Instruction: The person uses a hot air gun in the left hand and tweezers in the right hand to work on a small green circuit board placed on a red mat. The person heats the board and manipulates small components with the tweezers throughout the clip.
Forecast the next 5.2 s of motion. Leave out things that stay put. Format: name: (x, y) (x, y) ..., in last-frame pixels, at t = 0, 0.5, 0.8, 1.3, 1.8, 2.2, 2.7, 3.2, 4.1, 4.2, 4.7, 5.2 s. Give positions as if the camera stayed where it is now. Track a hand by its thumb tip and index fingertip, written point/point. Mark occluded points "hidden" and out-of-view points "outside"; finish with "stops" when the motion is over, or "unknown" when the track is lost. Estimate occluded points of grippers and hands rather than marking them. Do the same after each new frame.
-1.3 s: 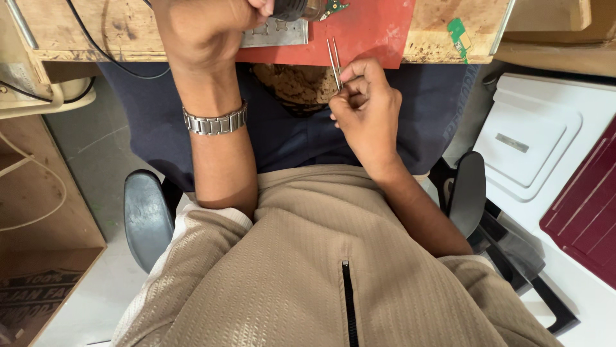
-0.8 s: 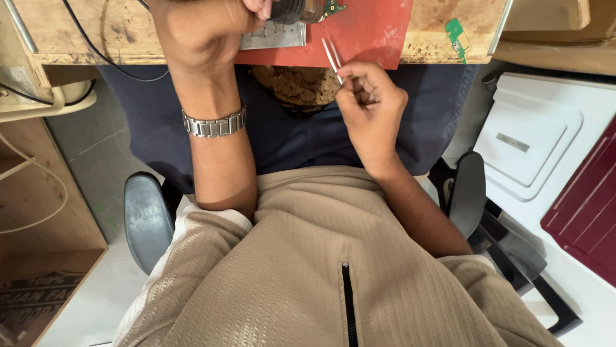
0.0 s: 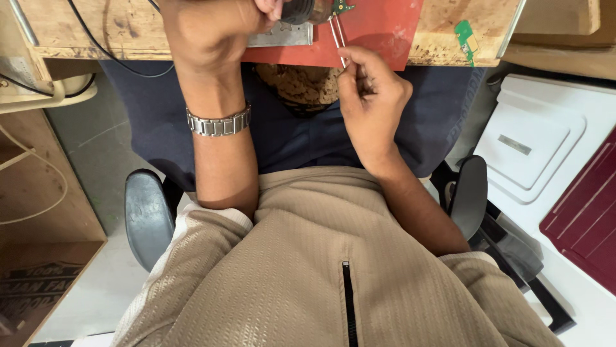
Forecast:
black hot air gun: (295, 11) (294, 11) (293, 12) (294, 9) (299, 11) (298, 11) (296, 8) outside (210, 11) (218, 1) outside outside
metal tweezers: (342, 48) (344, 54) (342, 42) (340, 44) (343, 46) (342, 46) (341, 44) (339, 43) (345, 88) (348, 83) (337, 29) (340, 28)
small green notched circuit board: (341, 7) (340, 7) (337, 7) (335, 6) (338, 7) (337, 7) (337, 5) (335, 1) (340, 55) (345, 51) outside outside
left hand: (263, 10)/(256, 3) (262, 11)/(255, 7) (263, 9)/(257, 6) (267, 10)/(259, 6) (276, 8)/(265, 8) (273, 9)/(264, 8) (271, 8)/(260, 9) (271, 12)/outside (289, 55)/(253, 27) (296, 50)/(261, 18) outside outside
right hand: (349, 65)/(345, 49) (340, 63)/(344, 49) (342, 57)/(348, 60) (340, 56)/(346, 68) (342, 56)/(347, 71) (342, 56)/(347, 70) (342, 55)/(348, 71) (342, 55)/(347, 72) (349, 103)/(351, 108) (353, 100)/(353, 103) (341, 45)/(346, 58) (341, 46)/(343, 56)

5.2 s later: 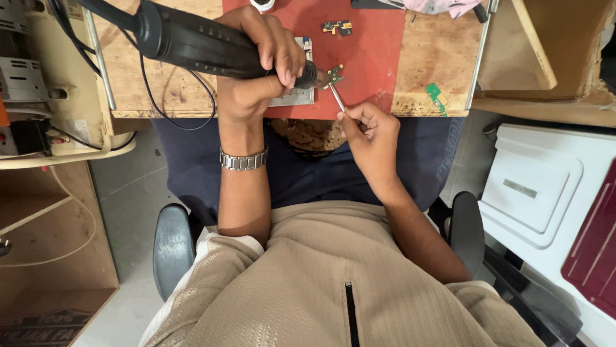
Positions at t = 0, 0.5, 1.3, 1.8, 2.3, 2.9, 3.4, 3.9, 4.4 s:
metal tweezers: (340, 102) (340, 103) (335, 105) (335, 102) (338, 99) (338, 97) (340, 95) (345, 98) (333, 114)
right hand: (341, 114)/(343, 120) (340, 112)/(345, 116) (332, 114)/(343, 110) (331, 113)/(340, 107) (335, 108)/(341, 108) (337, 106)/(342, 113) (342, 102)/(347, 112) (345, 109)/(354, 110) (332, 119)/(343, 126)

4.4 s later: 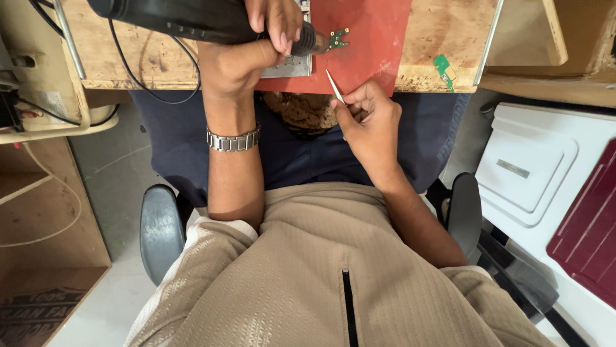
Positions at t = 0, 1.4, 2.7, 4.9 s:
black hot air gun: (207, 16) (219, 23) (219, 23) (81, 41)
metal tweezers: (337, 92) (365, 101) (358, 96) (424, 14)
left hand: (283, 54)/(255, 26) (283, 52)/(256, 26) (281, 53)/(257, 26) (128, 77)/(112, 3)
right hand: (335, 97)/(347, 105) (353, 91)/(358, 86) (349, 91)/(351, 81) outside

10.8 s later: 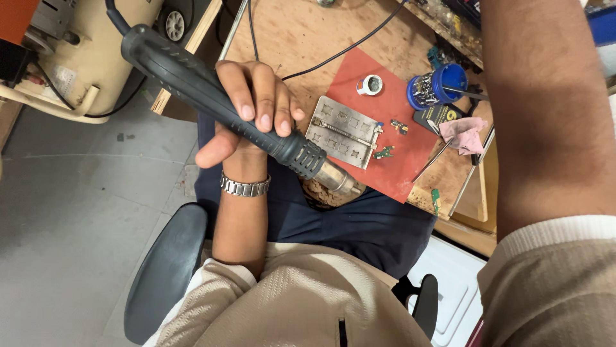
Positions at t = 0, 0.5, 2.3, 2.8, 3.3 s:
black hot air gun: (231, 109) (229, 102) hidden (278, 81) (324, 97)
metal tweezers: (432, 161) (432, 161) (470, 180) (456, 188) (451, 183)

